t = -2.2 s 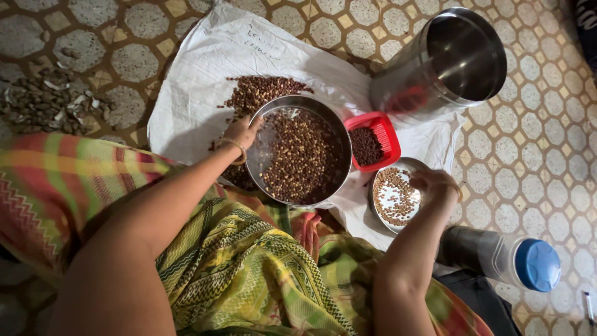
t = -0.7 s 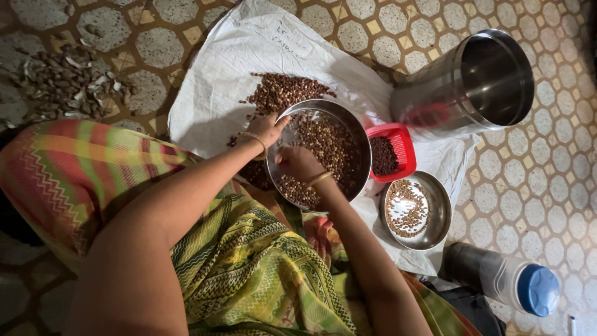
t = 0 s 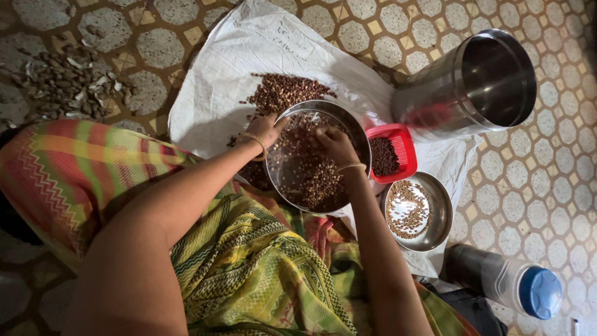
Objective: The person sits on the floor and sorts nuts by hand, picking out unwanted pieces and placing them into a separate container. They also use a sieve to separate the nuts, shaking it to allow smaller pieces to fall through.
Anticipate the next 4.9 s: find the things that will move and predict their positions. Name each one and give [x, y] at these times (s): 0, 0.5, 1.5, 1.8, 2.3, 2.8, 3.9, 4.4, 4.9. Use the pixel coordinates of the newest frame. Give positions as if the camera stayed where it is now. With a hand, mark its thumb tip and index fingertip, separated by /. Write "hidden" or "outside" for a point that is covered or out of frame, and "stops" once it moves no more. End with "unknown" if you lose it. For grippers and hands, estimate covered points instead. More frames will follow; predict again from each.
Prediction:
right hand: [316, 132]/[311, 134] [290, 142]/[294, 139] [299, 138]/[303, 132] [296, 138]/[298, 133] [296, 130]/[298, 125] [290, 131]/[294, 127] [278, 143]/[278, 142] [280, 145]/[280, 144] [285, 148]/[283, 145]

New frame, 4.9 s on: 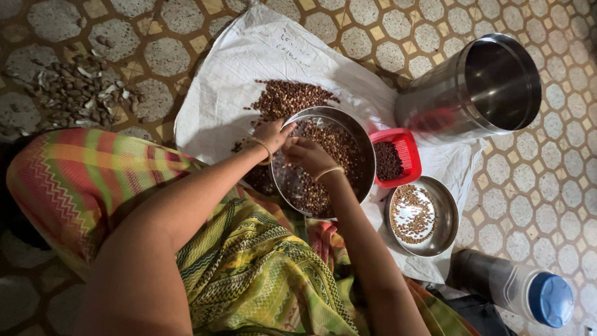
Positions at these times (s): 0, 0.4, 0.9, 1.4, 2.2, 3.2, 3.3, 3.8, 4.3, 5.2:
round steel sieve: [323, 162] [322, 161] [321, 161] [321, 161] [322, 161] [322, 161] [321, 161] [321, 159] [322, 161] [309, 141]
left hand: [293, 125]/[282, 135] [294, 124]/[284, 129] [292, 125]/[283, 134] [293, 123]/[283, 131] [293, 123]/[282, 132] [293, 123]/[283, 130] [293, 123]/[283, 129] [293, 123]/[283, 127] [295, 124]/[284, 127] [270, 110]/[262, 117]
right hand: [290, 154]/[287, 151] [277, 150]/[284, 149] [281, 154]/[282, 153] [296, 153]/[293, 149] [288, 152]/[288, 154] [287, 164]/[288, 162] [285, 164]/[288, 162] [284, 165]/[286, 166] [318, 166]/[321, 161] [359, 154]/[358, 152]

